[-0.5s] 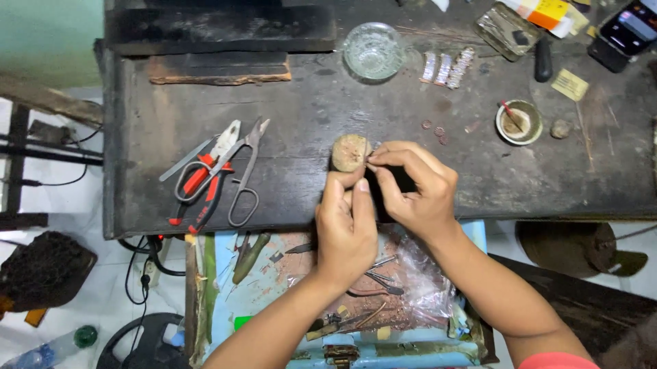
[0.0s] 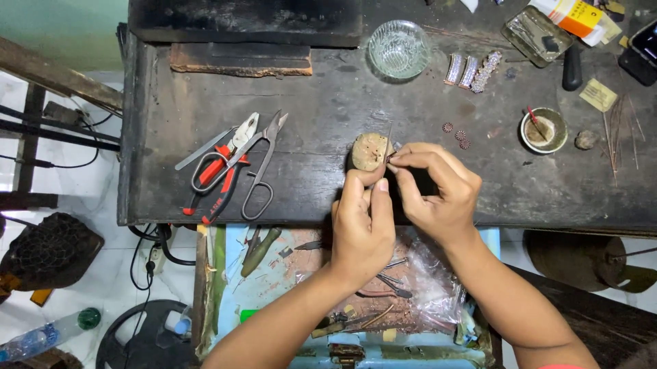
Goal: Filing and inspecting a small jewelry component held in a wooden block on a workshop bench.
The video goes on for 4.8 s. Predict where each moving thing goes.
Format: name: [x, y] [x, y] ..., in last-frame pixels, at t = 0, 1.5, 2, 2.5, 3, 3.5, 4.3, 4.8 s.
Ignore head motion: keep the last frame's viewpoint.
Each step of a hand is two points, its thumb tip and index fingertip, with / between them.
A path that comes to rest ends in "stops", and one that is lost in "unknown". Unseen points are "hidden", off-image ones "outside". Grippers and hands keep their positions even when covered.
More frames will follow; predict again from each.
thin metal needle file: [386, 152] [406, 184] [407, 188] [409, 188] [406, 185] [405, 184] [401, 180] [371, 173]
small round copper jewelry component: [389, 160] [404, 230] [403, 231] [404, 232] [405, 234] [401, 229] [400, 222] [391, 156]
left hand: [380, 172]/[388, 168] [392, 241]/[389, 224] [393, 251]/[392, 233] [393, 252]/[392, 234] [391, 241]/[388, 224] [392, 240]/[386, 225] [392, 231]/[384, 219] [359, 210]/[365, 194]
right hand: [399, 159]/[393, 164] [409, 231]/[412, 229] [410, 233]/[410, 229] [408, 234]/[412, 231] [407, 238]/[415, 227] [405, 231]/[410, 229] [406, 225]/[410, 224] [398, 158]/[397, 161]

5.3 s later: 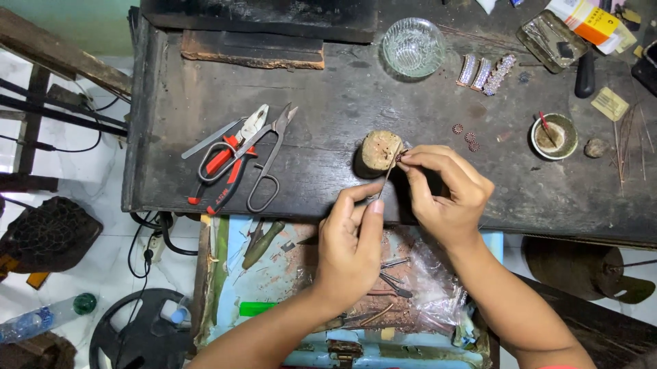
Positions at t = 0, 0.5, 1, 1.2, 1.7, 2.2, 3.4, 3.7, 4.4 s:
thin metal needle file: [388, 172] [396, 152] [392, 164] [397, 146] [389, 170] [396, 146] [390, 164] [390, 164] [375, 162]
left hand: [376, 206]/[384, 189] [388, 180]/[394, 177] [383, 202]/[389, 199] [389, 175]/[396, 167] [382, 202]/[386, 198] [392, 172]/[396, 170] [384, 197]/[391, 194] [382, 203]/[390, 199] [370, 198]/[380, 194]

